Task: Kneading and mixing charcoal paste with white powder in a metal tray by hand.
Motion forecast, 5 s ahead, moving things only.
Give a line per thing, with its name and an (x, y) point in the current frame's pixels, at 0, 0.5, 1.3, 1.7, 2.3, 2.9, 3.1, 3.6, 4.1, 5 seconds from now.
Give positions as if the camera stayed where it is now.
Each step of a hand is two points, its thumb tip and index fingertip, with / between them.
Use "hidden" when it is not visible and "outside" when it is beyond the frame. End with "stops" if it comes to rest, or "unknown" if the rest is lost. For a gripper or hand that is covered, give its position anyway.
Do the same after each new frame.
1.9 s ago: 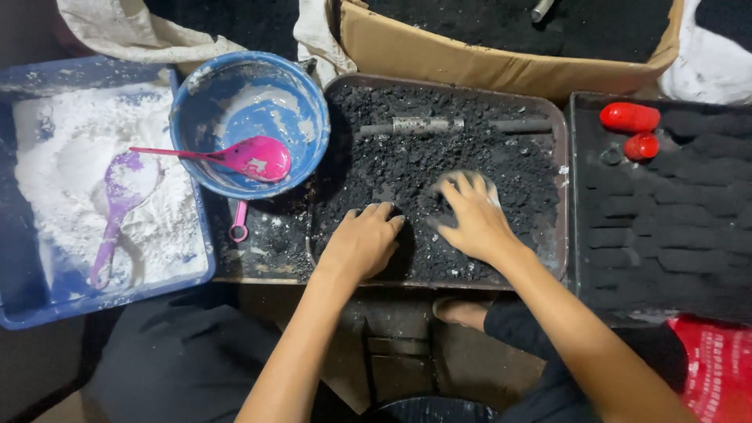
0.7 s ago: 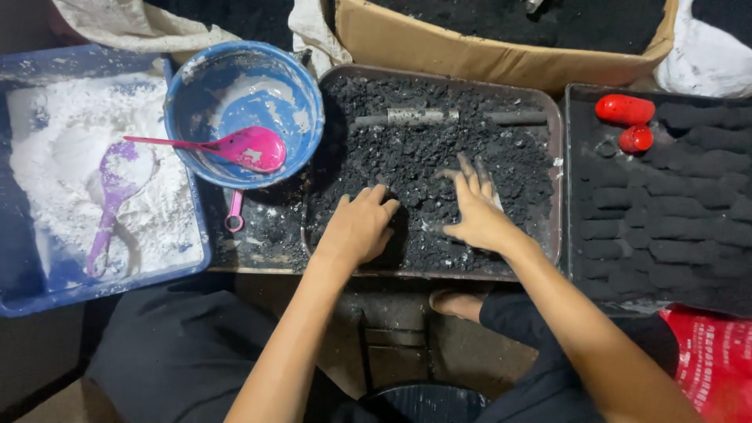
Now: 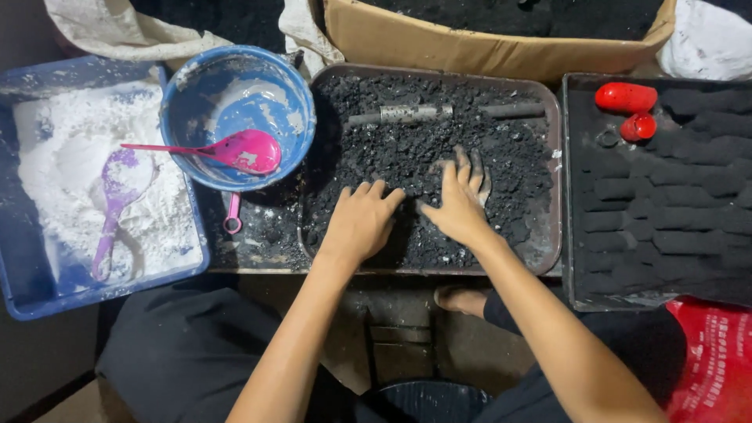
left hand: (388, 222)/(397, 196) (387, 227)/(395, 199) (384, 231)/(389, 207) (384, 231)/(389, 206) (387, 233)/(391, 205) (394, 223)/(394, 198) (395, 195)/(389, 172) (390, 173)/(370, 151) (376, 162)/(373, 151) (385, 213)/(382, 180)
right hand: (419, 209)/(437, 174) (443, 223)/(447, 170) (453, 205)/(448, 187) (430, 179)/(451, 175) (435, 215)/(444, 196) (429, 206)/(434, 186) (436, 200)/(435, 179) (423, 150)/(474, 124) (406, 174)/(437, 135) (402, 178)/(423, 160)

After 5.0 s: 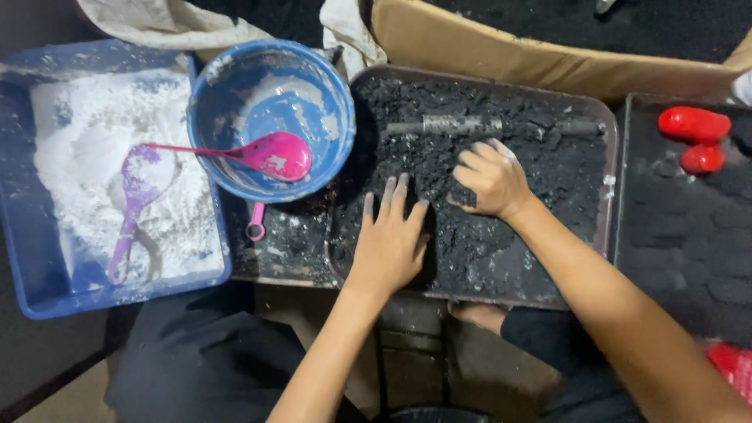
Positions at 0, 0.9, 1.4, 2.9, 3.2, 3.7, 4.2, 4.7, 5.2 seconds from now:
black charcoal paste: (470, 190) (471, 191) (473, 193) (480, 197) (479, 200) (481, 196) (494, 202) (486, 197) (491, 207)
left hand: (425, 240)/(423, 204) (427, 218)/(427, 185) (434, 240)/(440, 207) (437, 251)/(437, 227) (432, 238)/(411, 187) (451, 212)/(404, 172) (474, 230)/(462, 193) (475, 226)/(464, 188) (464, 239)/(465, 187)
right hand: (443, 201)/(467, 182) (442, 201)/(449, 182) (444, 171)/(455, 164) (454, 172)/(470, 166) (464, 198)/(474, 166) (518, 175)/(544, 153) (457, 230)/(488, 175) (448, 218)/(460, 185) (456, 233)/(467, 201)

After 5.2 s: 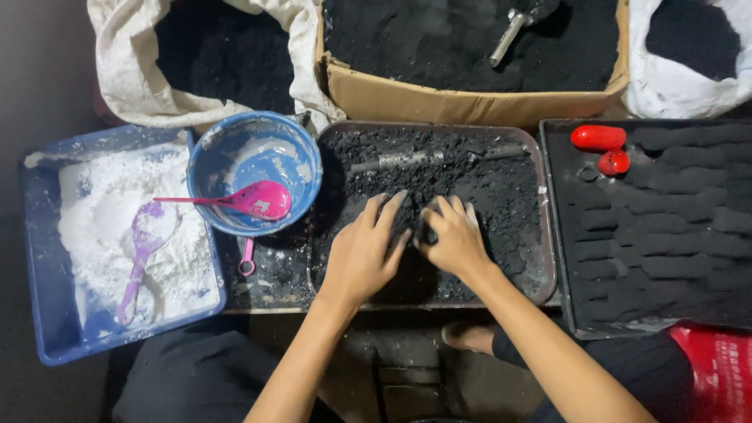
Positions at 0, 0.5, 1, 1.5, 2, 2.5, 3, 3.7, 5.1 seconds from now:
left hand: (406, 233)/(401, 194) (401, 245)/(404, 209) (398, 248)/(404, 210) (393, 252)/(398, 211) (412, 256)/(412, 222) (411, 260)/(413, 227) (409, 266)/(413, 233) (336, 278)/(339, 248) (364, 263)/(360, 241)
right hand: (419, 245)/(423, 217) (428, 231)/(431, 203) (462, 258)/(469, 249) (436, 224)/(441, 223) (431, 191)/(446, 196) (427, 241)/(440, 246) (428, 209)/(441, 208) (431, 278)/(441, 234) (424, 222)/(431, 217)

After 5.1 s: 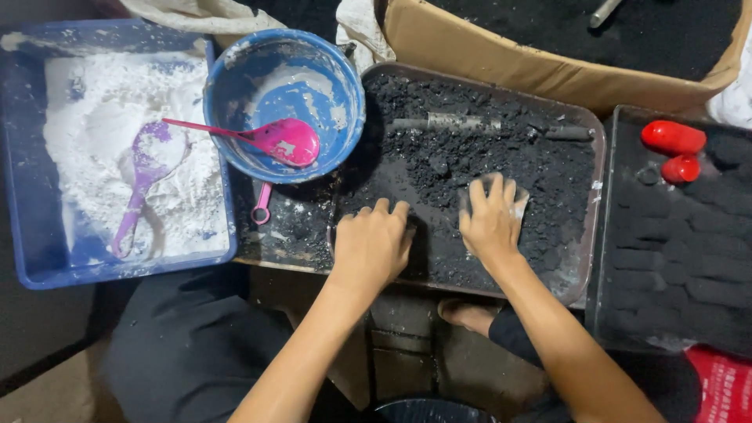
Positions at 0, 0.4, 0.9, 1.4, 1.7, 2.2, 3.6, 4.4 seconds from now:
left hand: (403, 239)/(401, 212) (397, 249)/(381, 202) (384, 256)/(360, 221) (392, 261)/(369, 252) (415, 274)/(392, 268) (448, 273)/(420, 268) (407, 234)/(409, 209) (375, 258)/(377, 258)
right hand: (466, 200)/(476, 197) (475, 202)/(486, 181) (576, 244)/(589, 211) (527, 293)/(546, 283) (496, 293)/(520, 278) (474, 286)/(501, 270) (448, 240)/(471, 206) (485, 296)/(493, 218)

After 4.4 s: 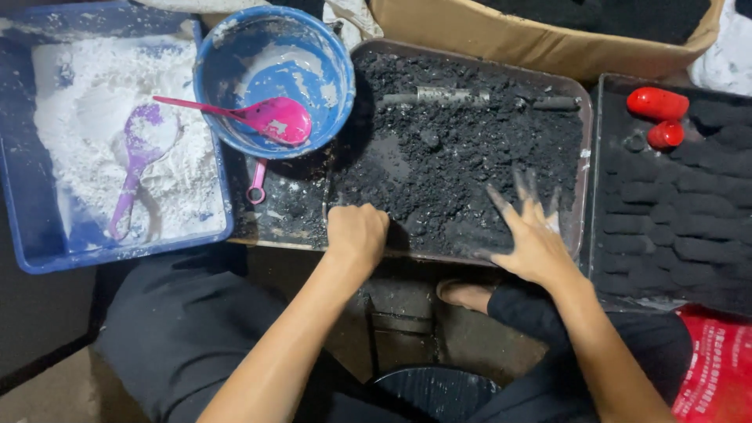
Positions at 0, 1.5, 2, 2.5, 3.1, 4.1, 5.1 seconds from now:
left hand: (370, 231)/(372, 233) (410, 211)/(403, 189) (406, 211)/(400, 187) (383, 226)/(390, 196) (388, 225)/(393, 199) (393, 222)/(397, 192) (397, 218)/(397, 192)
right hand: (478, 259)/(482, 182) (461, 188)/(492, 150) (450, 174)/(465, 165) (468, 160)/(482, 150) (470, 176)/(472, 181) (491, 162)/(504, 159) (460, 188)/(473, 194)

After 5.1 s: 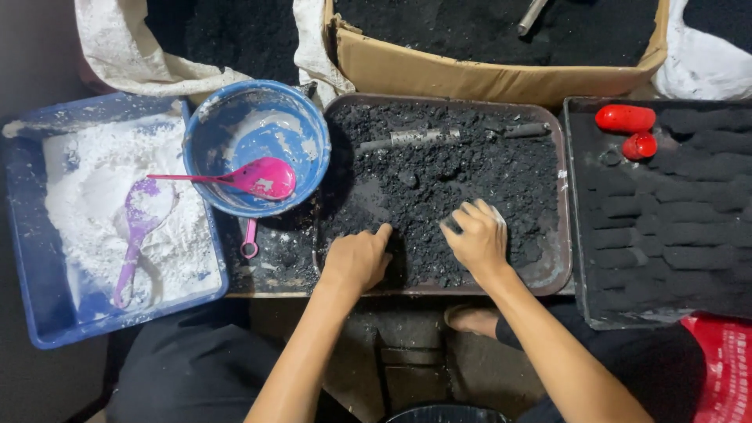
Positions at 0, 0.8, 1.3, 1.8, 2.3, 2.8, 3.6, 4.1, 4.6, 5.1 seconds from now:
left hand: (385, 258)/(383, 232) (386, 260)/(384, 234) (389, 257)/(387, 226) (395, 245)/(383, 227) (392, 250)/(385, 232) (389, 254)/(385, 237) stops
right hand: (444, 222)/(458, 227) (472, 172)/(474, 162) (481, 210)/(492, 202) (475, 210)/(484, 217) (475, 183)/(478, 162) (446, 183)/(467, 173) (451, 201)/(465, 195) (495, 162)/(499, 155) (479, 259)/(484, 229) (447, 186)/(456, 183)

